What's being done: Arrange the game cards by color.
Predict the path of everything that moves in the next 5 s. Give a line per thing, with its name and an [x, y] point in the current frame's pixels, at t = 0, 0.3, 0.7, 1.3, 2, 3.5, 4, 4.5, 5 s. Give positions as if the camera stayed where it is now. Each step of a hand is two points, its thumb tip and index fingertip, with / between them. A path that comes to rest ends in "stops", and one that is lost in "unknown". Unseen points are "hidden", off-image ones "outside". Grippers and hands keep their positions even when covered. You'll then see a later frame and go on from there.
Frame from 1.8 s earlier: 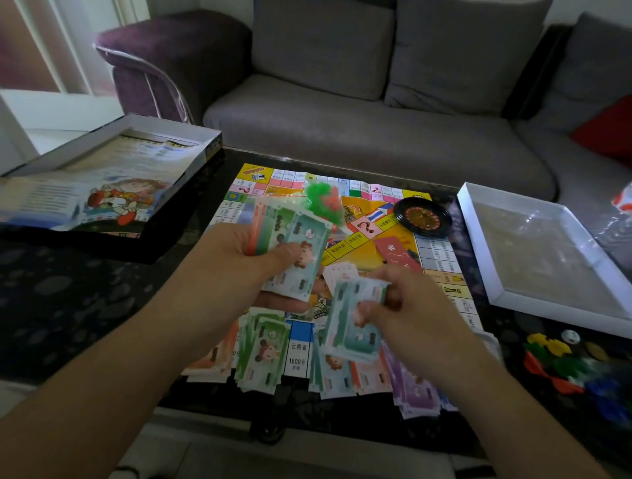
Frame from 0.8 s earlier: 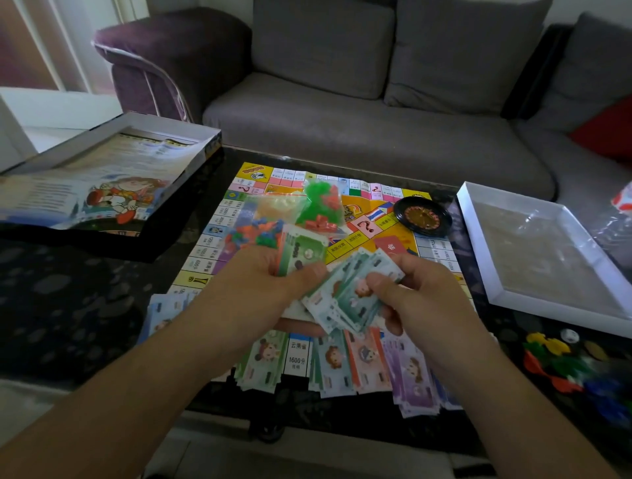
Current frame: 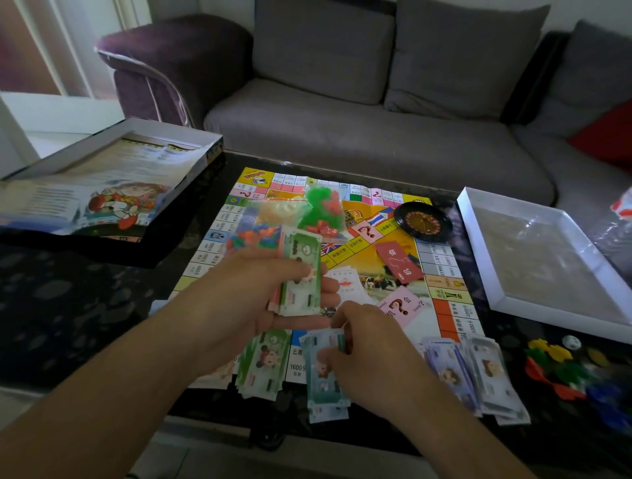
green play money notes: [301, 274] [328, 285] [365, 299] [358, 300] [356, 296] [257, 377] stops
teal play money notes: hidden [305, 262] [334, 270] [309, 256] [303, 261] [261, 258] [339, 297] [384, 293] [387, 339]
red play money notes: hidden [291, 262] [308, 269] [284, 248] hidden hidden hidden [314, 281] [294, 272]
left hand: [310, 270]/[326, 272] [333, 283]/[352, 285] [345, 285]/[361, 294] [339, 286]/[339, 275] [332, 282]/[335, 279] [286, 256]/[301, 258] [330, 277]/[330, 310] [330, 272]/[341, 291] [298, 264]/[314, 273]
right hand: [320, 347]/[330, 327] [374, 294]/[358, 291] [370, 282]/[364, 282] [364, 282]/[355, 274] [374, 283]/[368, 281] [315, 299]/[308, 278] [356, 277]/[357, 281] [390, 271]/[386, 280] [370, 310]/[373, 299]

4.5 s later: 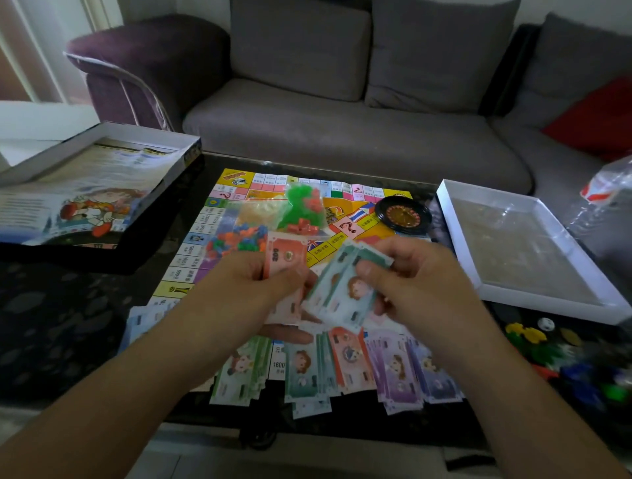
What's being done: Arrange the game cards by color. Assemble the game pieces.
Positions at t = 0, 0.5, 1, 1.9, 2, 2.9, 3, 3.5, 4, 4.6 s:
teal play money notes: [349, 286] [355, 329] [313, 364] stops
red play money notes: [285, 278] [266, 270] [303, 292] [337, 313] [368, 291] [351, 370] [350, 371] [350, 373] [350, 364] [350, 364]
clear zip bag: [245, 229] [245, 229] [245, 229] [245, 229] [245, 229] [245, 229] [245, 229] [245, 229] [252, 213] [284, 181]
bunch of small multicolored game pieces: [237, 242] [237, 242] [237, 242] [237, 242] [237, 242] [237, 242] [237, 242] [237, 242] [254, 227] [274, 204]
left hand: [304, 269]/[317, 287] [273, 262]/[290, 271] [319, 301]/[326, 311] [331, 313]/[355, 323] [329, 313]/[338, 313] [309, 401]/[323, 370] [312, 397]/[323, 364] [325, 416]/[334, 352] [276, 261]/[281, 240] [260, 204]/[261, 189]
right hand: [364, 265]/[360, 273] [347, 304]/[350, 293] [345, 272]/[336, 280] [347, 291]/[346, 298] [379, 274]/[377, 283] [343, 354]/[341, 325] [339, 354]/[340, 324] [341, 355]/[339, 324] [343, 313]/[346, 305] [348, 250]/[341, 241]

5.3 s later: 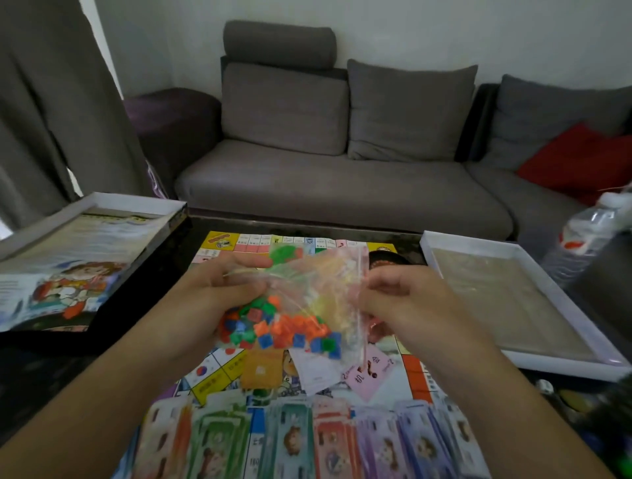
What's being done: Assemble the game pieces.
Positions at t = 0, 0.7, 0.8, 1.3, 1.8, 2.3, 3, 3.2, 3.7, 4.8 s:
clear zip bag: [294, 304] [313, 315] [309, 325] [312, 315] [325, 322] [289, 316] [221, 296] [181, 290] [181, 307] [183, 284]
bunch of small multicolored game pieces: [280, 328] [295, 367] [297, 373] [319, 335] [358, 354] [263, 309] [190, 296] [152, 279] [192, 321] [206, 319]
left hand: [264, 287]/[273, 269] [324, 264]/[334, 297] [327, 270]/[330, 306] [276, 282]/[267, 300] [289, 291]/[275, 304] [252, 278]/[303, 286] [189, 258]/[196, 272] [149, 235]/[155, 250] [188, 247]/[173, 235] [209, 270]/[187, 197]
right hand: [351, 289]/[353, 307] [296, 296]/[326, 313] [291, 307]/[320, 318] [356, 290]/[371, 298] [366, 292]/[337, 294] [329, 282]/[290, 278] [293, 293]/[282, 283] [301, 302]/[293, 299] [311, 323]/[303, 319] [309, 331]/[307, 323]

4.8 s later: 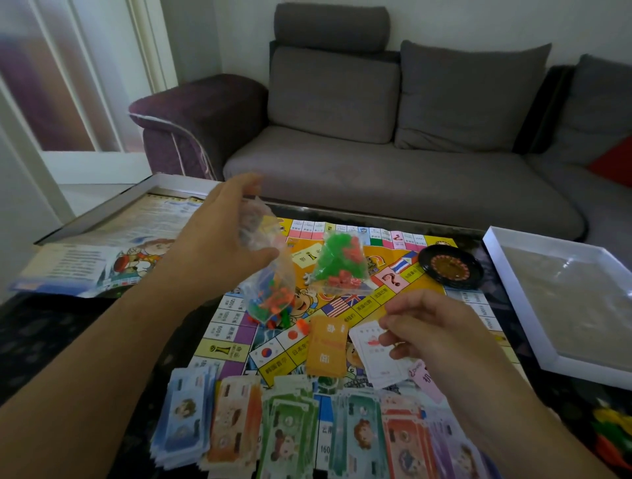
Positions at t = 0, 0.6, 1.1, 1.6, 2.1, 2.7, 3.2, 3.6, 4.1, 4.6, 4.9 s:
clear zip bag: [265, 265] [256, 240] [355, 278] [355, 302] [350, 287] [123, 332] [66, 336] stops
small green game piece: hidden [250, 341] [250, 341] [250, 341] [250, 341] [250, 341] [250, 341] [250, 341] [256, 337] [228, 292] [216, 290]
left hand: [283, 253]/[265, 177] [274, 239]/[262, 165] [350, 264]/[364, 188] [331, 281]/[335, 286] [316, 267]/[320, 278] [99, 298]/[87, 290] [200, 339]/[185, 342] [225, 315]/[225, 324] [249, 334]/[255, 330] [232, 295]/[231, 289] [225, 294]/[219, 287]
right hand: [386, 323]/[385, 315] [384, 323]/[384, 314] [351, 328]/[390, 238] [413, 339]/[394, 267] [399, 310]/[390, 314] [366, 339]/[363, 327] [328, 346]/[321, 343] [287, 331]/[292, 312] [300, 324]/[285, 312] [261, 333]/[256, 335] [252, 314]/[261, 303]

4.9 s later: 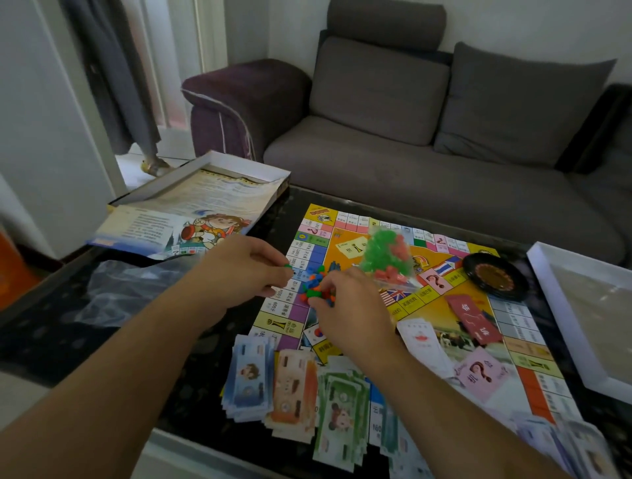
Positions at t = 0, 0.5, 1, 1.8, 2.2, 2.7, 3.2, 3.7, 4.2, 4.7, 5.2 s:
small green game piece: [287, 268] [331, 280] [397, 293] [399, 292] [404, 296] [399, 298] [397, 314] [415, 303] [417, 296] [414, 276] [422, 274]
small green game piece: [313, 294] [349, 281] [406, 290] [406, 289] [416, 296] [410, 300] [406, 314] [421, 304] [421, 298] [420, 278] [428, 276]
left hand: [295, 273]/[289, 265] [331, 288]/[335, 276] [389, 302]/[398, 291] [387, 300]/[391, 298] [392, 302]/[400, 296] [388, 303]/[397, 296] [387, 324]/[393, 313] [407, 311]/[415, 299] [409, 300]/[408, 288] [406, 283]/[406, 268] [414, 285]/[417, 264]
right hand: [310, 295]/[318, 286] [338, 290]/[354, 276] [398, 303]/[406, 285] [392, 299]/[406, 293] [398, 305]/[417, 298] [391, 308]/[400, 296] [387, 325]/[403, 315] [398, 316]/[419, 309] [402, 304]/[414, 302] [424, 287]/[424, 270] [431, 286]/[435, 262]

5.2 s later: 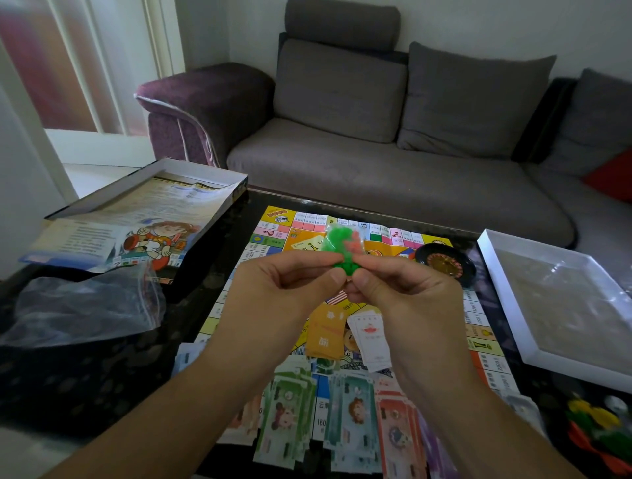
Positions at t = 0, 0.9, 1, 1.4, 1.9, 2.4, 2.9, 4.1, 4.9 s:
small green game piece: [343, 267] [332, 289] [332, 288] [313, 270] [240, 251] [250, 250] [328, 269] [323, 283] [315, 275]
small green game piece: [351, 269] [339, 291] [340, 289] [317, 271] [245, 247] [254, 245] [330, 264] [326, 283] [316, 273]
left hand: [336, 279]/[339, 258] [333, 292]/[345, 275] [335, 292]/[343, 273] [305, 270]/[322, 263] [239, 250]/[251, 250] [251, 243]/[261, 243] [317, 274]/[328, 267] [313, 279]/[323, 267] [308, 272]/[312, 263]
right hand: [357, 278]/[357, 254] [341, 303]/[350, 286] [341, 300]/[349, 287] [328, 276]/[323, 268] [287, 306]/[297, 306] [291, 291]/[285, 290] [341, 269]/[336, 255] [330, 285]/[326, 270] [324, 276]/[319, 260]

